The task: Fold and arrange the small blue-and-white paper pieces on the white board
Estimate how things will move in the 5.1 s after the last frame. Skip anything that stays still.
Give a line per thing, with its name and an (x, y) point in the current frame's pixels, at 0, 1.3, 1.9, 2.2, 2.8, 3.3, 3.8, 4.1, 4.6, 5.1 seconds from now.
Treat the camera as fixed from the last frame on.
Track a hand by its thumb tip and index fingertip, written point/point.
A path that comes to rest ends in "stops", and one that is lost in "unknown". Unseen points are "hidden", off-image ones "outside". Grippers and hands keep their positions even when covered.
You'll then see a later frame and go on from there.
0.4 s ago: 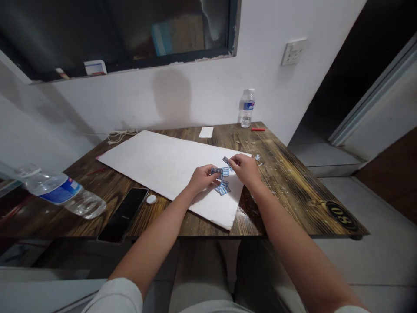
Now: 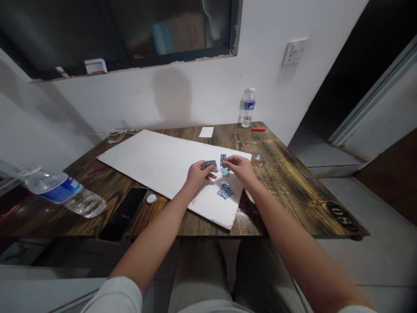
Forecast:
bunch of blue-and-white paper pieces: (210, 165) (213, 162) (212, 162) (212, 162) (212, 162) (211, 162) (209, 163) (205, 161) (201, 161) (210, 164)
left hand: (217, 166)/(214, 167) (216, 165)/(216, 165) (216, 165)/(216, 166) (217, 166)/(216, 168) (216, 165)/(217, 165) (216, 165)/(215, 165) (216, 166)/(214, 167) (212, 161)/(211, 163) (206, 157)/(205, 160) (217, 165)/(216, 166)

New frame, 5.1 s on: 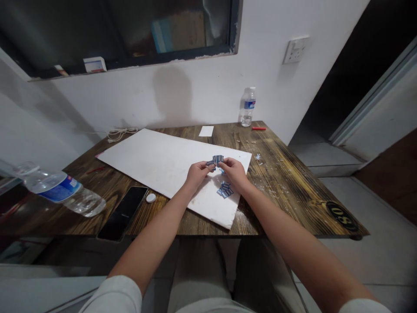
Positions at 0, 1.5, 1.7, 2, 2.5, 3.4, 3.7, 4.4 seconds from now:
bunch of blue-and-white paper pieces: (210, 163) (197, 166) (198, 161) (207, 164) (213, 168) (214, 161) (216, 162) (214, 166)
small fan of blue-and-white paper: (218, 160) (207, 173) stops
left hand: (216, 165)/(215, 166) (200, 167)/(201, 172) (201, 163)/(202, 167) (212, 165)/(211, 169) (213, 171)/(212, 174) (210, 163)/(209, 162) (213, 164)/(211, 164) (210, 163)/(209, 164)

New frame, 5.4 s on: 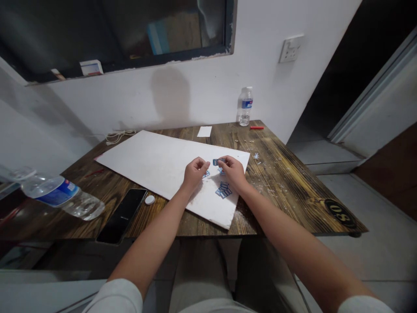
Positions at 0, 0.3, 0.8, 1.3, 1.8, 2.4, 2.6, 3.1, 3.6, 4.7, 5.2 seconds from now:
bunch of blue-and-white paper pieces: (216, 163) (214, 164) (214, 163) (213, 163) (213, 162) (212, 163) (212, 165) (212, 166) (208, 163) (207, 163) (212, 164)
wide fan of blue-and-white paper: (223, 190) (223, 190) (223, 190) (223, 190) (223, 190) (223, 190) (223, 190) (223, 190) (223, 190) (222, 189) (222, 171)
left hand: (210, 163)/(206, 169) (207, 162)/(205, 160) (211, 166)/(214, 161) (210, 166)/(212, 160) (211, 165)/(211, 160) (213, 167)/(212, 167) (214, 169)/(213, 169) (213, 170)/(213, 170) (210, 166)/(209, 166) (210, 166)/(209, 166) (213, 167)/(213, 168)
right hand: (218, 162)/(217, 163) (216, 164)/(215, 164) (213, 164)/(215, 162) (212, 166)/(214, 161) (214, 166)/(214, 159) (216, 164)/(215, 163) (215, 165)/(214, 165) (215, 166)/(213, 167) (224, 185)/(222, 177) (227, 194)/(223, 186) (213, 174)/(217, 174)

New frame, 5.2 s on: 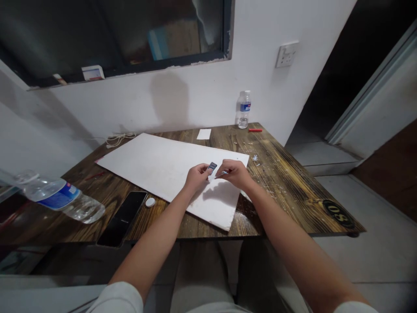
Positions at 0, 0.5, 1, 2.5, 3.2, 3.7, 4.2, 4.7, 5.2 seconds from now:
right hand: (213, 175)/(217, 176) (214, 172)/(217, 174) (216, 172)/(217, 169) (213, 170)/(222, 168) (228, 158)/(229, 158) (229, 170)/(230, 166) (229, 171)/(228, 166) (214, 168)/(222, 169) (213, 166)/(224, 168)

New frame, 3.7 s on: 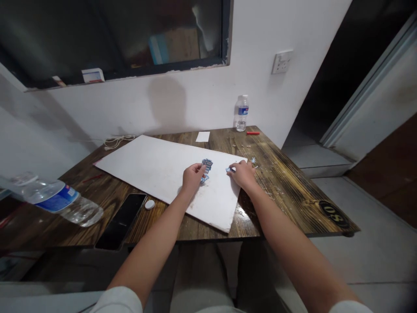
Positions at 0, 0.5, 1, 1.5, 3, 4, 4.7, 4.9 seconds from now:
bunch of blue-and-white paper pieces: (207, 164) (207, 164) (213, 168) (215, 169) (211, 165) (216, 166) (220, 164) (219, 164)
cluster of blue-and-white paper: (231, 170) (230, 170) (221, 169) hidden hidden hidden hidden hidden
left hand: (207, 166)/(206, 169) (206, 166)/(207, 169) (211, 171)/(210, 175) (213, 172)/(211, 177) (212, 168)/(211, 170) (214, 170)/(214, 172) (207, 177)/(207, 172) (207, 177)/(209, 173)
right hand: (228, 172)/(229, 168) (228, 173)/(227, 168) (214, 170)/(222, 171) (213, 168)/(223, 170) (214, 167)/(217, 169) (213, 169)/(221, 171) (215, 164)/(223, 170) (215, 165)/(222, 170)

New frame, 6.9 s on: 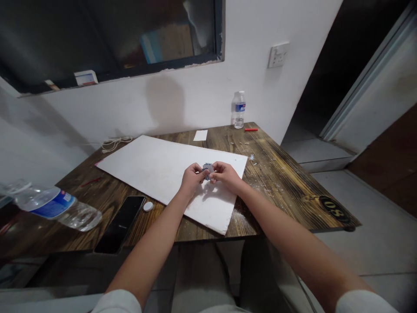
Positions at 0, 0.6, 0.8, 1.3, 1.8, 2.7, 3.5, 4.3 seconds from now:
left hand: (211, 170)/(200, 174) (209, 166)/(212, 167) (212, 168)/(214, 169) (211, 169)/(209, 170) (212, 170)/(211, 170) (210, 167)/(210, 167) (205, 166)/(204, 163) (207, 168)/(205, 164)
right hand: (207, 177)/(212, 172) (211, 167)/(215, 165) (211, 166)/(214, 166) (208, 169)/(213, 166) (210, 167)/(216, 171) (212, 165)/(214, 165) (214, 162)/(219, 165) (220, 158)/(219, 155)

